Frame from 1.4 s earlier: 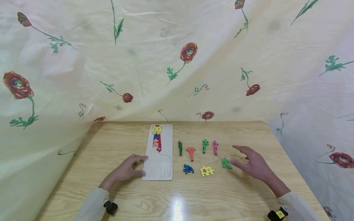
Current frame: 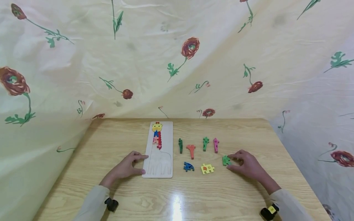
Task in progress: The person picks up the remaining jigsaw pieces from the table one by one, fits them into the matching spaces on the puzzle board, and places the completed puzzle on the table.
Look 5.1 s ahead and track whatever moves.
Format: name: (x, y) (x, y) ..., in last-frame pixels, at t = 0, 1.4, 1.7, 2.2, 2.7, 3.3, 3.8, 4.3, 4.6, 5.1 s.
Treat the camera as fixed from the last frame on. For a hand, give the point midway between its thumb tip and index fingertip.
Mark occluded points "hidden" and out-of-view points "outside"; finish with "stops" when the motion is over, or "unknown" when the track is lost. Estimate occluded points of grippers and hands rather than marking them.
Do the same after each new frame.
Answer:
light green giraffe neck puzzle piece: (226, 161) (220, 152) (214, 148) (203, 143) (191, 140) (180, 141) (171, 142) (160, 144) (157, 145) (155, 145)
right hand: (233, 162) (227, 154) (220, 151) (209, 145) (197, 142) (186, 143) (176, 143) (167, 145) (163, 146) (161, 146)

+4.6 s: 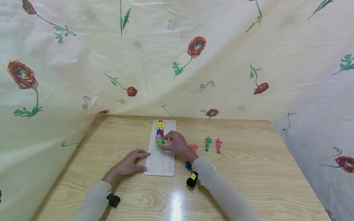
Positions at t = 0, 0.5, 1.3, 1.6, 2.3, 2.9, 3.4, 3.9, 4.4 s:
right hand: (166, 144) (164, 145) (164, 145) (163, 145) (164, 144) (178, 139) (196, 147) (213, 157) (219, 164)

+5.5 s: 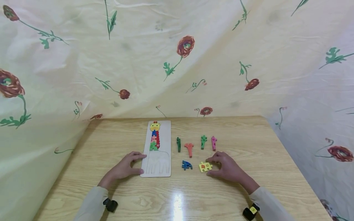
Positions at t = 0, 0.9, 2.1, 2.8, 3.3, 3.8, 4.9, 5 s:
yellow giraffe body puzzle piece: (205, 166) (206, 164) (188, 149) (174, 146) (165, 146) (159, 148) (154, 151) (154, 151)
right hand: (212, 168) (213, 166) (196, 152) (181, 148) (172, 147) (165, 149) (161, 152) (161, 152)

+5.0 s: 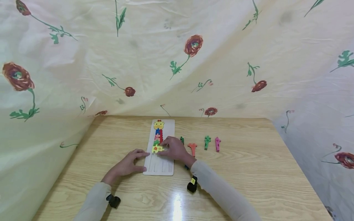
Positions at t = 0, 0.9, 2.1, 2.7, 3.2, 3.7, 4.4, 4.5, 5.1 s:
right hand: (164, 151) (164, 151) (170, 146) (189, 152) (196, 161) (197, 164) (196, 166) stops

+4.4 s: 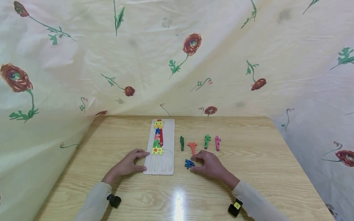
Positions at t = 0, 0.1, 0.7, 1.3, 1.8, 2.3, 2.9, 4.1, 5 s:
blue giraffe rump puzzle piece: (190, 164) (190, 164) (190, 164) (190, 163) (189, 158) (182, 151) (174, 149) (167, 151) (167, 151)
right hand: (196, 165) (196, 165) (196, 167) (196, 165) (195, 159) (189, 153) (180, 150) (173, 151) (173, 152)

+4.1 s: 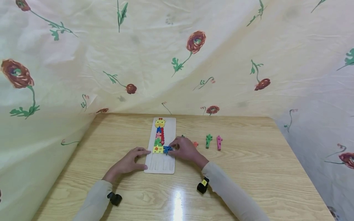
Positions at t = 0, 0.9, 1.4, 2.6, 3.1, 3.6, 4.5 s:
right hand: (174, 151) (174, 151) (174, 152) (195, 141) (213, 138) (224, 139) (226, 144)

